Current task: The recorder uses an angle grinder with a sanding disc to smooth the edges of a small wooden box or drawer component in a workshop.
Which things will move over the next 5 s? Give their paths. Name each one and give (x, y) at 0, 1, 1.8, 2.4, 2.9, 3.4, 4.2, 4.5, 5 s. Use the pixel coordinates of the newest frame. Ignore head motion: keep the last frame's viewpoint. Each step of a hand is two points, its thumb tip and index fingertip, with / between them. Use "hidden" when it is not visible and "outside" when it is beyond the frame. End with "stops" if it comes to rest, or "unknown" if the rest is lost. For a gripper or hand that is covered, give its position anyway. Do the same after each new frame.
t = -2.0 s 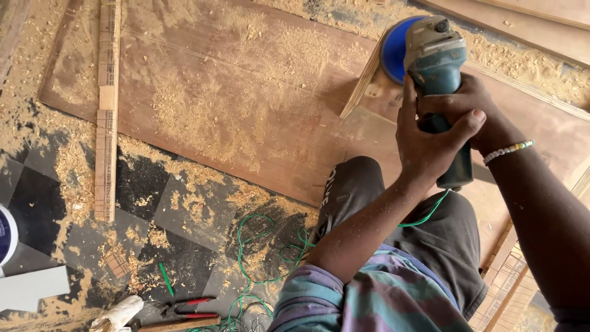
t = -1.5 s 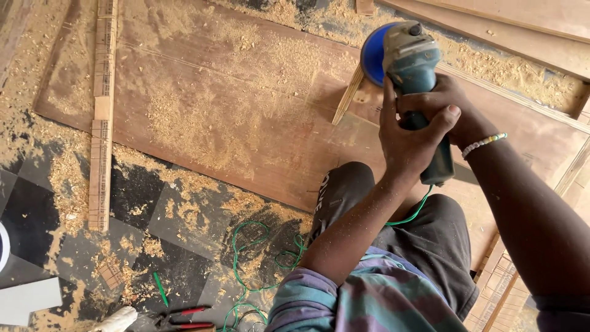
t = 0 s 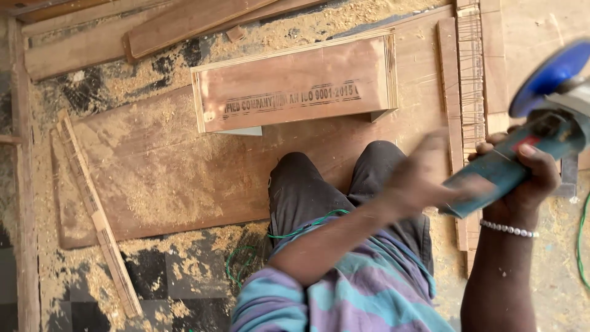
angle grinder with blue sanding disc: (539, 138) (524, 180) (467, 162) (422, 158) (434, 179) (393, 172) (312, 158) (295, 117) (296, 128)
plywood drawer box: (293, 85) (349, 18) (263, 53) (277, 73) (288, 79) (294, 85) (274, 95) (267, 104) (267, 104)
left hand: (469, 181)/(446, 125) (245, 47)/(255, 30) (228, 113)/(233, 111) (218, 158)/(212, 156) (228, 149)/(219, 139) (229, 145)/(213, 130) (240, 164)/(218, 157) (343, 204)/(270, 151) (340, 192)/(270, 160)
right hand: (524, 149)/(516, 132) (560, 159)/(546, 145) (500, 113)/(485, 121) (439, 140)/(421, 122) (461, 144)/(445, 139) unknown

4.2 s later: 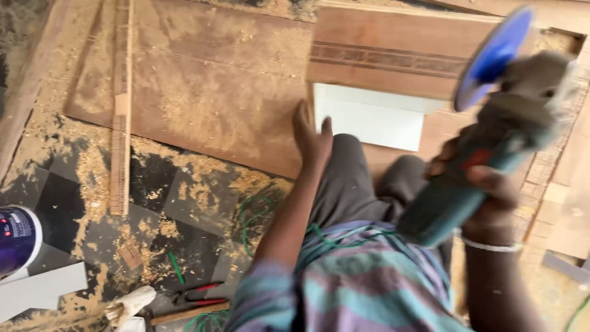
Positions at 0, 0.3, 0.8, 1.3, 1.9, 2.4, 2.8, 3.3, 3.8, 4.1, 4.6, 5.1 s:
angle grinder with blue sanding disc: (493, 143) (504, 95) (497, 106) (378, 92) (377, 87) (378, 53) (386, 39) (408, 59) (470, 49) (508, 53) (465, 48) (351, 13)
plywood drawer box: (392, 74) (376, 79) stops
left hand: (331, 121)/(312, 104) (520, 200)/(474, 113) (524, 187)/(464, 123) (419, 154)/(342, 99) (414, 121)/(362, 90) (415, 76)/(358, 54) (421, 55)/(367, 37) (435, 85)/(379, 55) (504, 132)/(443, 37) (536, 76)/outside (529, 77)/(422, 21) (373, 10)/(313, 12)
right hand: (479, 176)/(469, 146) (473, 145)/(466, 117) (466, 149)/(464, 120) (378, 141)/(371, 109) (396, 139)/(378, 117) (398, 94)/(380, 81) (393, 83)/(378, 65) (417, 107)/(407, 90) (455, 143)/(455, 127) (427, 122)/(425, 104) (433, 134)/(425, 104) (341, 55)/(349, 43)

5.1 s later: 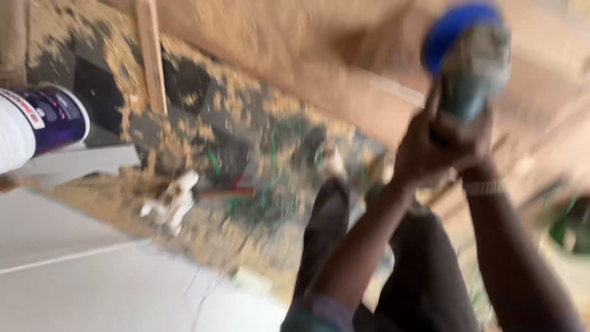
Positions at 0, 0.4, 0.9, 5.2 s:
angle grinder with blue sanding disc: (466, 88) (452, 76) (464, 78) outside
left hand: (484, 141)/(434, 72) (470, 123)/(422, 63) (499, 124)/(435, 65) unknown
right hand: (437, 109)/(448, 86) (428, 108)/(444, 78) (435, 119)/(440, 85) outside/(582, 199)

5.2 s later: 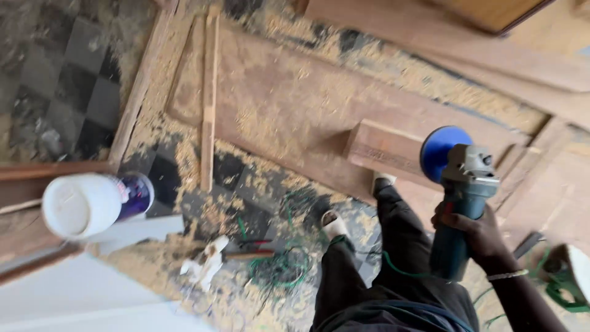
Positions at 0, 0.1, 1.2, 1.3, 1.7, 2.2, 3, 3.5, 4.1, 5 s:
angle grinder with blue sanding disc: (464, 196) (441, 186) (384, 153) (387, 159) (394, 160) (397, 162) (384, 150) (390, 152) (384, 147) (391, 157)
right hand: (445, 218)/(439, 206) (426, 205)/(424, 197) (373, 169)/(383, 157) (375, 171)/(384, 160) (380, 174)/(386, 165) (385, 177)/(388, 166) (374, 171)/(383, 158) (377, 166)/(384, 157) (374, 165)/(383, 155) (380, 171)/(386, 164)

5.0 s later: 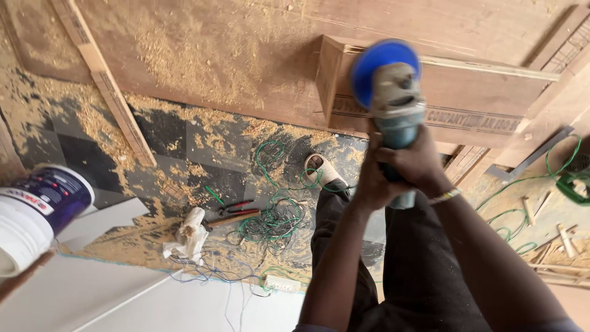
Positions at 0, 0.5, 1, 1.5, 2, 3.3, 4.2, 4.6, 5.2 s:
angle grinder with blue sanding disc: (397, 122) (442, 131) (430, 131) (424, 133) (416, 130) (395, 116) (511, 155) (509, 158) (509, 152)
left hand: (419, 190)/(386, 123) (455, 192)/(416, 116) (447, 199)/(419, 124) (441, 195)/(394, 127) (436, 194)/(388, 123) (425, 180)/(388, 112) (509, 211)/(502, 135) (504, 217)/(497, 138) (506, 213)/(492, 133)
right hand: (381, 152)/(388, 131) (417, 160)/(428, 140) (407, 161)/(419, 141) (403, 162)/(415, 143) (397, 160)/(410, 141) (380, 147)/(393, 121) (472, 177)/(479, 163) (472, 179)/(480, 164) (476, 175)/(482, 158)

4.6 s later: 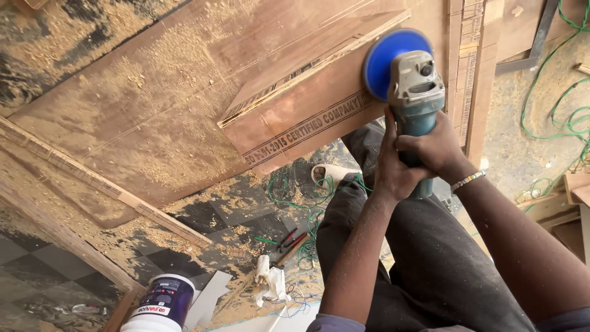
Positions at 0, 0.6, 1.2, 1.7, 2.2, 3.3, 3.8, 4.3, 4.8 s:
angle grinder with blue sanding disc: (416, 108) (408, 105) (409, 107) (408, 115) (316, 147) (351, 151) (314, 136) (331, 127) (301, 145)
left hand: (440, 169)/(385, 102) (436, 167)/(376, 101) (441, 168)/(376, 105) (437, 178)/(383, 114) (361, 189)/(302, 147) (384, 202)/(327, 153) (353, 188)/(294, 145) (365, 175)/(299, 134) (340, 192)/(273, 156)
right hand: (398, 145)/(405, 122) (393, 143)/(397, 119) (398, 145)/(402, 120) (393, 154)/(398, 131) (319, 177)/(326, 144) (346, 183)/(351, 158) (318, 171)/(325, 144) (331, 161)/(332, 137) (308, 176)/(310, 153)

